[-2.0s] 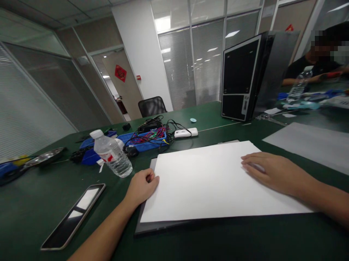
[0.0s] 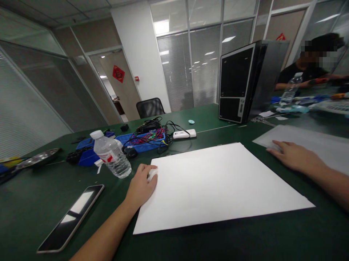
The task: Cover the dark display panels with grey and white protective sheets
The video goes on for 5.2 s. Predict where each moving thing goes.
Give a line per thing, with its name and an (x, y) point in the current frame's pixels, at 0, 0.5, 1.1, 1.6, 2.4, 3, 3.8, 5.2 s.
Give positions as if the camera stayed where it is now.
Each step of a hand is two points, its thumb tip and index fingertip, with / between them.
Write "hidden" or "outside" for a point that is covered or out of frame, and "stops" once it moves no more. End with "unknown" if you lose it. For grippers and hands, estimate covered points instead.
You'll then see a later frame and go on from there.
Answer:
translucent grey sheet: (311, 147) (302, 151) (270, 150) (243, 163) (212, 188) (176, 189) stops
translucent grey sheet: hidden hidden (321, 145) (321, 145) (321, 145) (314, 150) (290, 162) (254, 182)
right hand: (268, 147)/(274, 142) (261, 149)/(266, 144) (247, 162)/(238, 151) (250, 155)/(249, 154) (244, 175)/(233, 172) (269, 148)/(271, 146) (249, 162)/(244, 159) (248, 159)/(248, 160)

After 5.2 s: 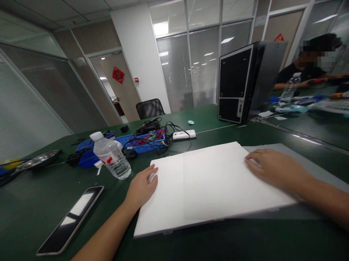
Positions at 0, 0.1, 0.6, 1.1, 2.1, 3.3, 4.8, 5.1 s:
translucent grey sheet: (254, 183) (254, 183) (241, 189) (226, 186) (205, 187) stops
right hand: (247, 160)/(248, 160) (248, 159)/(250, 160) (246, 161)/(247, 159) (249, 159)/(250, 158) (242, 169)/(236, 164) stops

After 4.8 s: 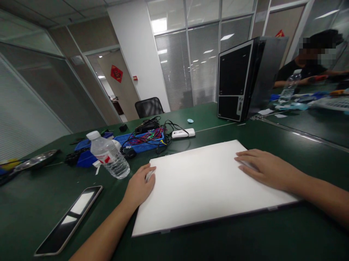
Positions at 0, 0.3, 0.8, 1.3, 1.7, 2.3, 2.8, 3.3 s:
white sheet: (202, 185) (202, 185) (202, 185) (202, 185) (202, 185) (214, 172) (207, 174) (210, 162)
translucent grey sheet: (203, 186) (203, 186) (203, 186) (203, 186) (203, 186) (215, 172) (208, 173) (211, 160)
dark display panel: hidden hidden hidden hidden hidden (233, 216) (227, 204) (219, 180)
left hand: (152, 174)/(155, 169) (153, 174)/(155, 169) (153, 174)/(155, 168) (152, 175)/(155, 169) (149, 175)/(151, 166) (145, 174)/(150, 167) (141, 171)/(149, 167) (152, 181)/(155, 167)
right hand: (240, 167)/(234, 160) (240, 167)/(235, 160) (240, 167)/(234, 160) (240, 164)/(236, 152) (244, 156)/(246, 144) unknown

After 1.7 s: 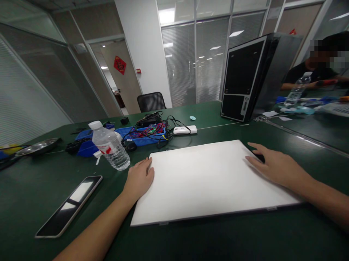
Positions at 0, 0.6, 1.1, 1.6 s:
white sheet: (203, 181) (216, 170) (209, 171) (214, 159)
translucent grey sheet: (203, 182) (216, 170) (210, 170) (214, 158)
dark display panel: hidden (232, 214) (228, 202) (221, 177)
left hand: (151, 168)/(152, 159) (147, 167)/(151, 160) (143, 163)/(151, 160) (154, 174)/(157, 160)

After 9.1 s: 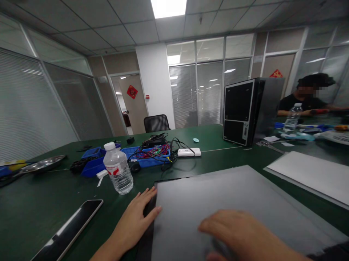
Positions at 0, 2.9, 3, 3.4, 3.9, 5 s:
translucent grey sheet: hidden hidden hidden (327, 186) (299, 181) (236, 212)
translucent grey sheet: (229, 210) (221, 223) stops
left hand: (159, 206)/(158, 190) (171, 207)/(170, 198) (171, 206)/(170, 197) (168, 203)/(167, 196) (165, 210)/(169, 201) (157, 209)/(162, 203)

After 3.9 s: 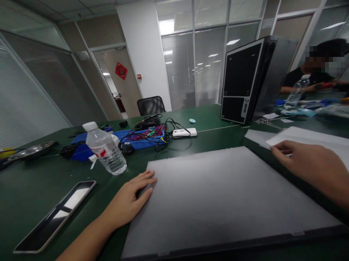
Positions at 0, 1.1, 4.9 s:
white sheet: (324, 141) (324, 141) (225, 195)
translucent grey sheet: (308, 151) (230, 186) (152, 210)
left hand: (153, 189)/(158, 179) (144, 188)/(151, 182) (144, 186)/(152, 178)
right hand: (271, 151)/(277, 151) (246, 173)/(241, 168) (245, 180)/(238, 175)

